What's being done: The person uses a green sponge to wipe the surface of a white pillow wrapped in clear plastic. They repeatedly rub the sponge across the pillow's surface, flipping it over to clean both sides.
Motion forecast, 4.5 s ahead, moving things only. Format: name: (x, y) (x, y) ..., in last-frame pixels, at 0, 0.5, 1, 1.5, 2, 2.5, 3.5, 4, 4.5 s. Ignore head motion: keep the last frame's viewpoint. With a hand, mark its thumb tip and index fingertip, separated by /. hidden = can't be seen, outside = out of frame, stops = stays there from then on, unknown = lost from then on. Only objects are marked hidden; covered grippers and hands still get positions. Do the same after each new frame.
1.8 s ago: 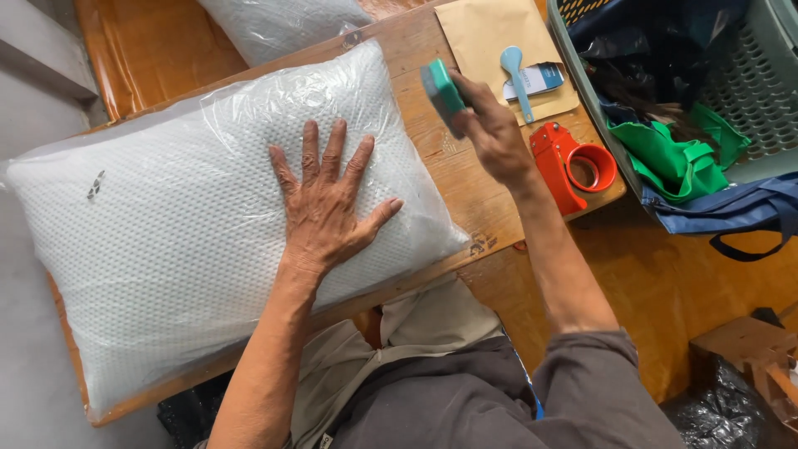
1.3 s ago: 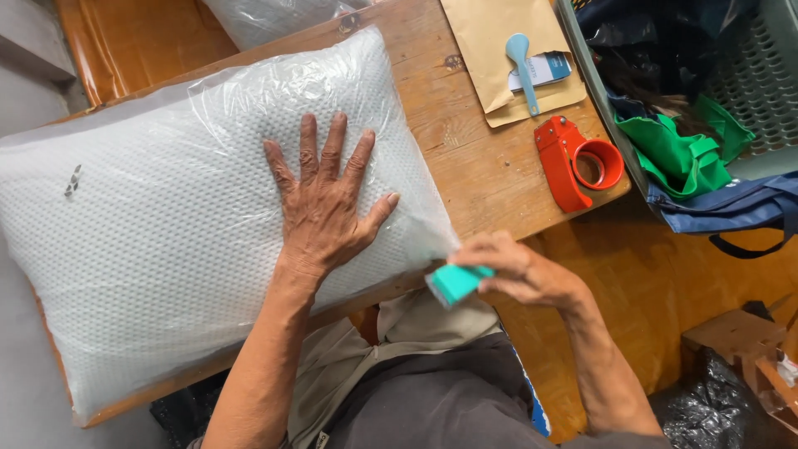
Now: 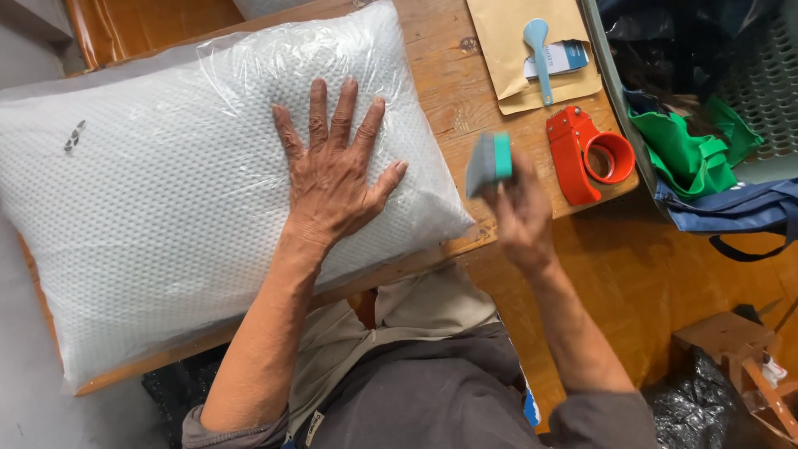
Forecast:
white pillow in clear plastic: (218, 190) (209, 190) (172, 207) (222, 180) (201, 180) (106, 160) (209, 256) (305, 285) (262, 195)
green sponge brush: (490, 166) (464, 252) (391, 199) (378, 236) (430, 83) (548, 14) (583, 168) (569, 257) (515, 161)
left hand: (404, 167)/(381, 98) (399, 162)/(376, 96) (243, 169)/(247, 85) (42, 131)/outside outside outside (134, 362)/(60, 316) (144, 440)/(172, 362) (144, 333)/(141, 294)
right hand: (495, 186)/(503, 146) (474, 272)/(462, 235) (397, 217)/(398, 170) (386, 257)/(374, 200) (432, 70)/(415, 74) (547, 18)/outside (562, 178)/(619, 137) (578, 253)/(562, 240) (513, 158)/(514, 147)

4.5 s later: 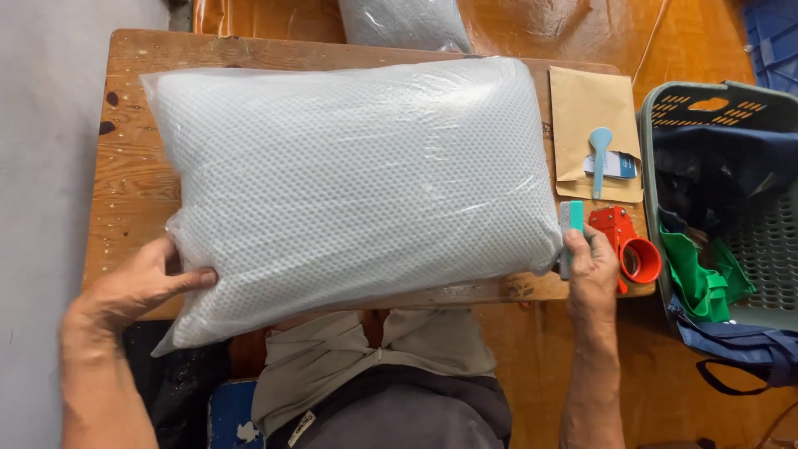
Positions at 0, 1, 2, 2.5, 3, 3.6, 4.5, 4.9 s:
white pillow in clear plastic: (359, 190) (346, 192) (341, 204) (342, 211) (352, 207) (361, 193) (359, 192) (359, 185)
green sponge brush: (572, 234) (545, 87) (519, 76) (461, 46) (508, 80) (568, 66) (538, 114) (555, 117)
left hand: (215, 276)/(208, 240) (420, 274)/(366, 148) (424, 298)/(378, 181) (409, 208)/(345, 100) (399, 207)/(321, 110) (395, 204)/(338, 104) (400, 212)/(328, 102) (401, 214)/(332, 103)
right hand: (574, 232)/(573, 224) (540, 91)/(558, 64) (521, 77)/(527, 67) (462, 54)/(471, 20) (511, 95)/(508, 68) (569, 75)/(593, 49) (538, 123)/(540, 108) (565, 119)/(569, 116)

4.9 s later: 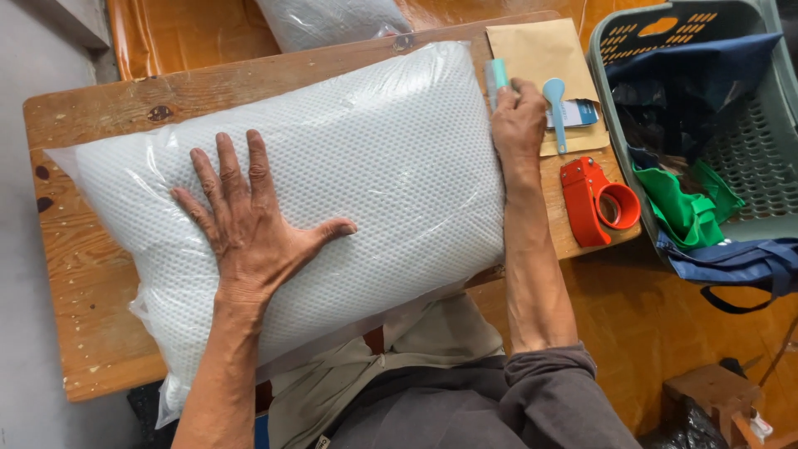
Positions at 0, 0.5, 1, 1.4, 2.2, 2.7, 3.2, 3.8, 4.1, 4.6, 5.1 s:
white pillow in clear plastic: (299, 210) (305, 202) (314, 203) (322, 191) (326, 208) (319, 207) (319, 205) (306, 187) (316, 185) (312, 185) (331, 182)
green sponge brush: (497, 85) (328, 164) (494, 132) (333, 193) (519, 131) (437, 166) (501, 143) (513, 74) (304, 190) (490, 120) (336, 212)
left hand: (353, 228)/(249, 131) (312, 221)/(253, 136) (328, 204)/(262, 129) (282, 217)/(257, 132) (310, 201)/(262, 130) (315, 209)/(259, 134) (338, 187)/(263, 121) (304, 129)/(238, 87) (251, 129)/(233, 89) (318, 161)/(236, 81) (341, 271)/(291, 148)
right hand: (507, 85)/(512, 80) (336, 185)/(334, 154) (498, 125)/(506, 145) (331, 210)/(341, 170) (521, 139)/(535, 118) (428, 188)/(438, 155) (511, 146)/(498, 157) (514, 84)/(532, 60) (323, 222)/(299, 186) (503, 118)/(501, 141) (333, 238)/(338, 199)

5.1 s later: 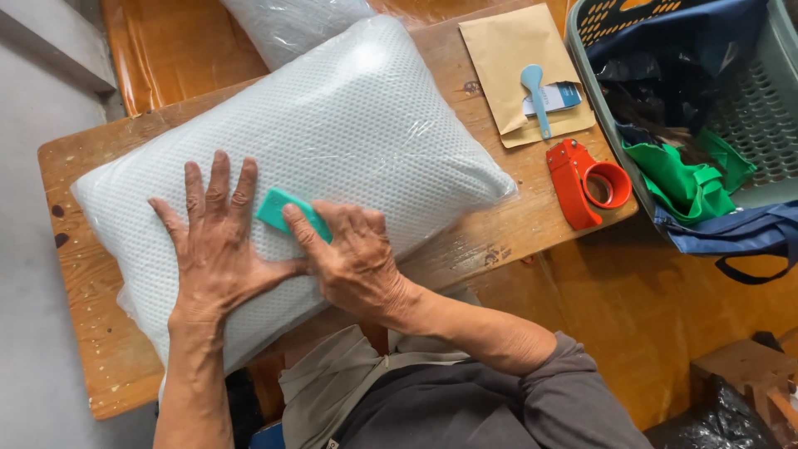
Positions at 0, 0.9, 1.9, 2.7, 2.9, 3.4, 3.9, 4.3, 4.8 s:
white pillow in clear plastic: (293, 190) (287, 197) (274, 196) (263, 196) (265, 199) (273, 189) (268, 194) (273, 192) (281, 193)
green sponge brush: (295, 217) (357, 184) (490, 137) (467, 141) (476, 156) (308, 263) (474, 151) (527, 169) (360, 232)
left hand: (315, 273)/(248, 162) (319, 281)/(246, 164) (321, 284)/(249, 166) (323, 289)/(251, 169) (322, 291)/(250, 170) (313, 280)/(243, 165) (322, 293)/(252, 168) (315, 288)/(245, 162) (315, 285)/(246, 163)
right hand: (297, 242)/(294, 205) (363, 207)/(377, 168) (491, 149)/(513, 121) (475, 151)/(473, 134) (491, 157)/(496, 178) (325, 276)/(298, 264) (481, 156)/(483, 136) (533, 177)/(546, 154) (373, 240)/(371, 216)

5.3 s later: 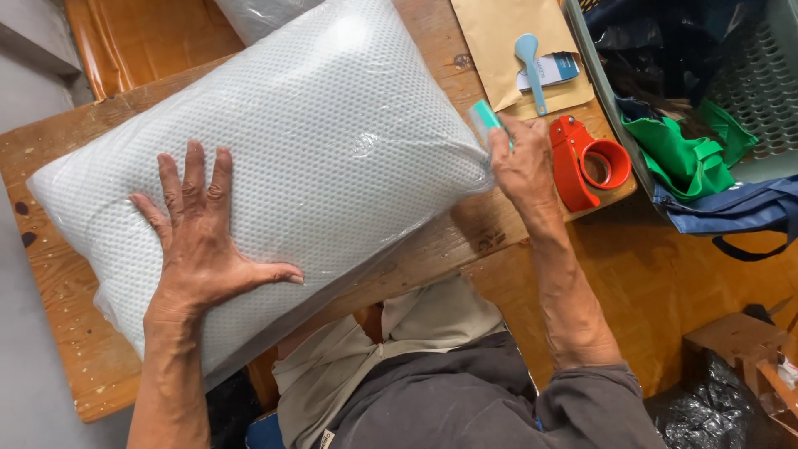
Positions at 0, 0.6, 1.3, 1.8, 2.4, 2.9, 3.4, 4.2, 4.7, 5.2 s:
white pillow in clear plastic: (262, 177) (248, 170) (252, 175) (261, 170) (243, 190) (222, 199) (234, 198) (236, 204) (233, 197) (242, 199)
green sponge brush: (489, 126) (520, 184) (534, 156) (363, 251) (361, 180) (205, 216) (210, 197) (83, 262) (70, 255) (120, 245)
left hand: (303, 283)/(222, 154) (295, 280)/(208, 146) (323, 302)/(257, 201) (311, 295)/(245, 195) (320, 299)/(208, 222) (168, 318)/(152, 204) (249, 204)/(184, 173) (88, 262)/(71, 248) (106, 261)/(25, 242) (167, 253)/(89, 229)
right hand: (498, 126)/(503, 111) (523, 199)/(555, 165) (518, 170)/(564, 137) (369, 260)/(380, 235) (359, 199)/(379, 154) (207, 264)/(206, 191) (329, 127)/(354, 57) (329, 166)/(359, 96) (360, 146)/(366, 95) (362, 140)/(363, 93)

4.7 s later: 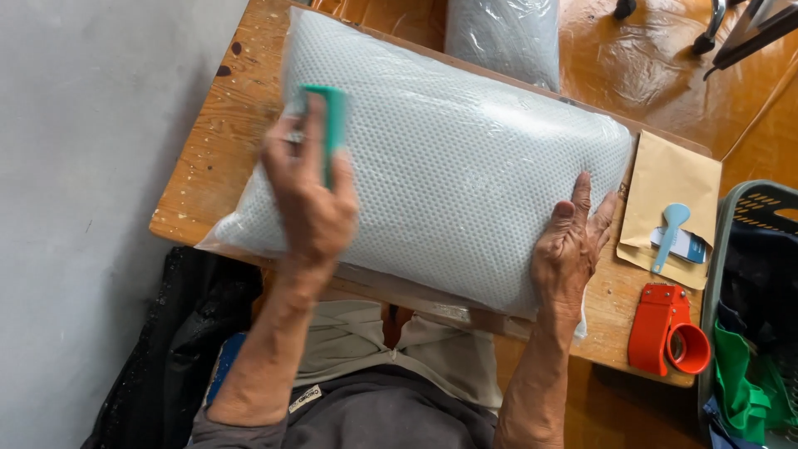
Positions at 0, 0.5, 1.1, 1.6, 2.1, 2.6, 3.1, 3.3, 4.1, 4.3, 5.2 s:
green sponge brush: (324, 127) (339, 142) (297, 147) (359, 177) (227, 158) (457, 246) (243, 183) (235, 207) (227, 196) (204, 229) (170, 219)
left hand: (333, 147)/(317, 99) (353, 170)/(342, 119) (316, 159)/(282, 122) (368, 199)/(355, 162) (228, 171)/(205, 142) (445, 260)/(459, 240) (245, 192)/(234, 172) (257, 216)/(215, 191) (229, 206)/(216, 185) (220, 239)/(165, 223) (191, 223)/(134, 208)

